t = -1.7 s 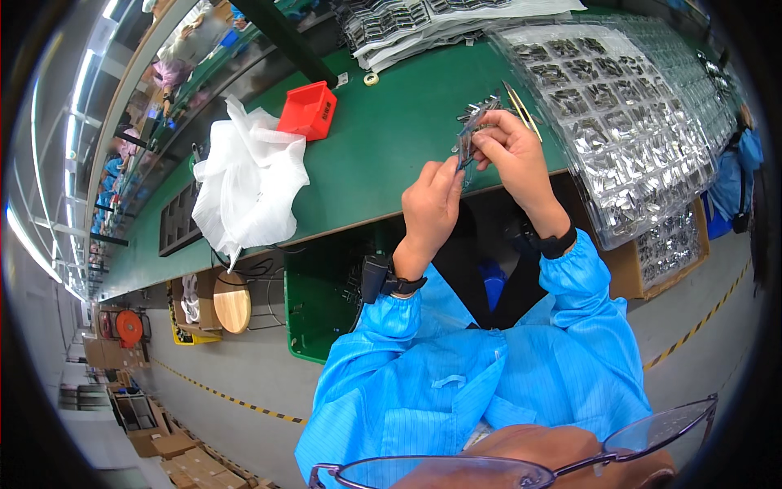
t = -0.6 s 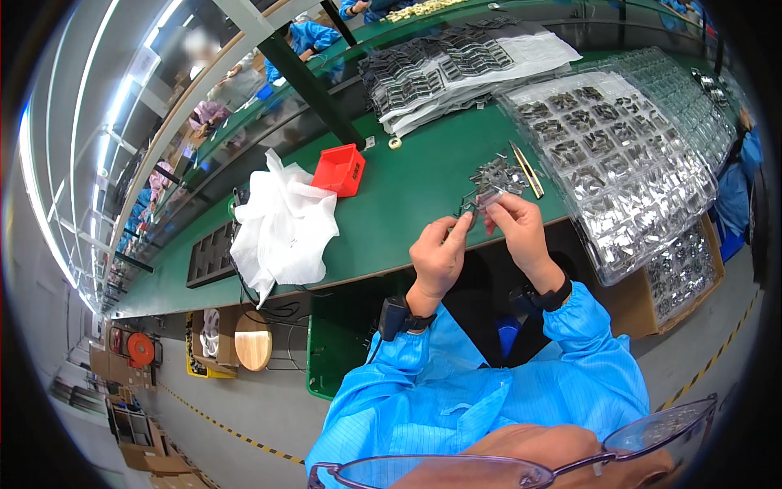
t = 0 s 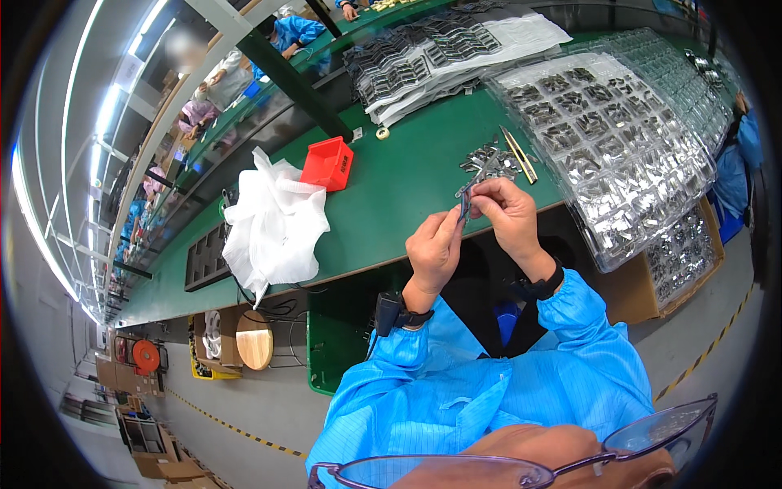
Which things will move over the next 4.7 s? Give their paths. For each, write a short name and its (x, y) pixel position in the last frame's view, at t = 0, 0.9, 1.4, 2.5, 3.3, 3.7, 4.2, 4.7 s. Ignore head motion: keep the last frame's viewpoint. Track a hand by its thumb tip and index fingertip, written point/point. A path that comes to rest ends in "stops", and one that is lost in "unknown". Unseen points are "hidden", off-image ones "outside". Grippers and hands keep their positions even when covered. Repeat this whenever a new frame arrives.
chrome plastic sprue frame: (466, 204) (470, 293) (460, 345) (469, 329) (469, 317) (463, 312) (478, 344) (482, 344)
left hand: (460, 219)/(459, 205) (471, 328)/(453, 303) (453, 357)/(454, 338) (461, 342)/(464, 327) (462, 330)/(464, 312) (458, 327)/(460, 308) (472, 350)/(477, 344) (474, 346)/(481, 346)
right hand: (477, 199)/(472, 191) (474, 322)/(481, 318) (599, 409)/(622, 378) (669, 453)/(688, 440) unknown

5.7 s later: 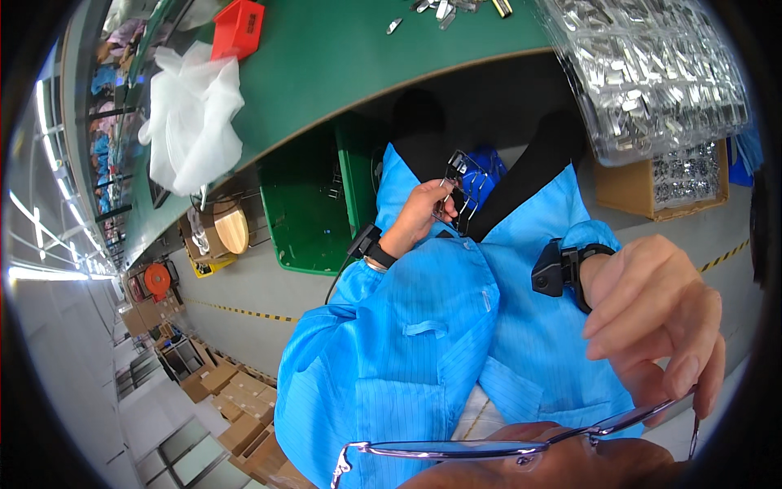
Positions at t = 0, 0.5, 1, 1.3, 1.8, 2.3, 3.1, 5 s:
chrome plastic sprue frame: (462, 191) (484, 203) (556, 245) (496, 288) (385, 349) (341, 347) (233, 279) hidden
large green plastic bin: (320, 202) (320, 202) (320, 202) (320, 202) (320, 202) (366, 171) (365, 164) (365, 164)
left hand: (448, 185)/(458, 188) (473, 194)/(478, 199) (536, 245)/(544, 245) (482, 298)/(492, 294) (378, 352)/(385, 351) (335, 349)/(339, 350) (234, 280)/(236, 279) unknown

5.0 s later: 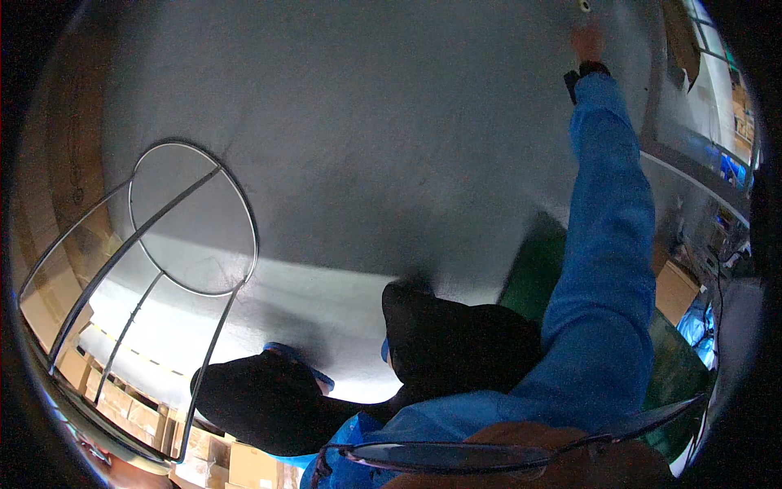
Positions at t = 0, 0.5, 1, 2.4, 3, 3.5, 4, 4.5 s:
chrome plastic sprue frame: hidden hidden hidden hidden hidden (54, 326) (253, 469) outside
small pale tape roll: (584, 6) hidden hidden hidden hidden (335, 429) hidden hidden
right hand: (575, 33)/(577, 25) (563, 15)/(562, 2) (569, 23)/(570, 12) (583, 10)/(577, 10) (340, 181)/(322, 151) (346, 408)/(337, 400) unknown

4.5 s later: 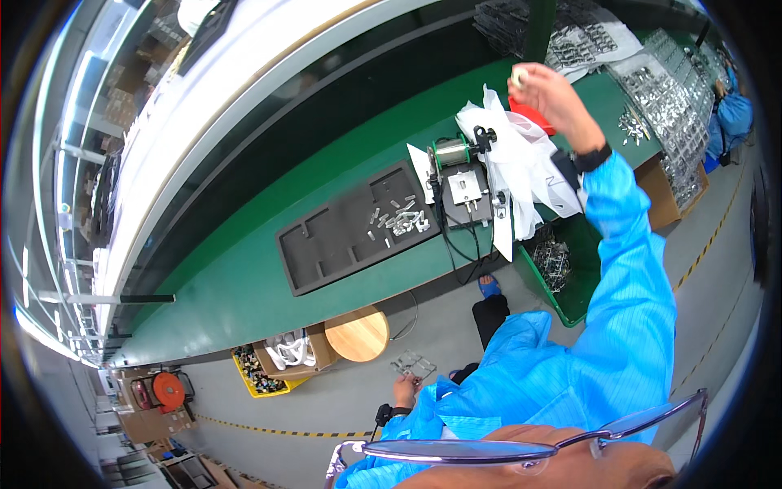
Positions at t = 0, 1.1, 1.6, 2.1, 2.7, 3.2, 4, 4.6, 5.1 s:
chrome plastic sprue frame: (413, 368) (441, 355) (439, 354) (478, 339) (580, 337) (627, 240) (584, 141) (579, 151) (586, 153)
blue plastic stool: (635, 326) (635, 326) (635, 326) (635, 326) (635, 326) (647, 323) (639, 303) (635, 292) hidden
left hand: (411, 374)/(414, 377) (437, 365)/(439, 370) (431, 358)/(433, 363) (471, 344)/(472, 347) (574, 343)/(573, 345) (622, 246)/(622, 252) (586, 150)/(586, 155) (581, 157)/(583, 163) (590, 159)/(591, 166)
right hand: (523, 74)/(514, 71) (461, 40)/(459, 45) (687, 392)/(714, 333) unknown

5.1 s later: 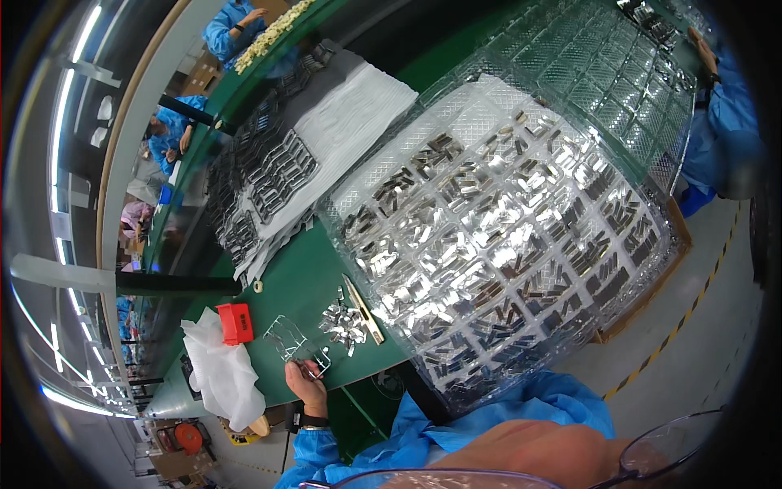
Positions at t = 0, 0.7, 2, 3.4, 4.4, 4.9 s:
chrome plastic sprue frame: (297, 347) (297, 342) (380, 347) (332, 365) (342, 413) (344, 419)
left hand: (288, 362)/(300, 364) (295, 361)/(303, 361) (362, 365)/(375, 369) (328, 370)/(339, 370) (341, 421)/(350, 421) (339, 433)/(349, 429)
right hand: (511, 384)/(519, 377) (525, 331)/(526, 326) (472, 433)/(469, 421) (332, 375)/(320, 374) (334, 408)/(309, 410) (331, 422)/(321, 419)

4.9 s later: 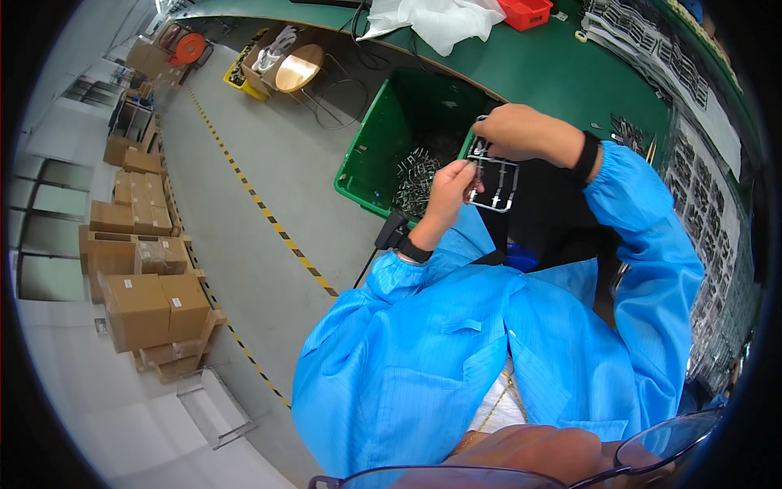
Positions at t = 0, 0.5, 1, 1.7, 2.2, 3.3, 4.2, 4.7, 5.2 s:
chrome plastic sprue frame: (494, 165) (441, 166) (542, 89) (542, 100) (540, 102) (595, 149) (606, 125) (609, 122) (589, 108)
large green plastic bin: (407, 144) (381, 133) (389, 137) (394, 111) stops
blue plastic stool: (522, 257) (522, 257) (522, 257) (498, 272) (507, 247) (556, 237) hidden hidden hidden
left hand: (471, 165)/(480, 176) (422, 184)/(411, 164) (397, 191)/(393, 179) (513, 82)/(514, 70) (518, 88)/(521, 78) (590, 144)/(603, 127) (595, 130)/(604, 114) (595, 123)/(605, 105) (583, 99)/(586, 93)
right hand: (498, 151)/(489, 136) (455, 149)/(459, 141) (558, 89)/(563, 79) (477, 267)/(479, 271) (498, 233)/(499, 236) (603, 144)/(617, 123) (613, 125)/(617, 120) (613, 122)/(619, 115) (634, 147)/(640, 139)

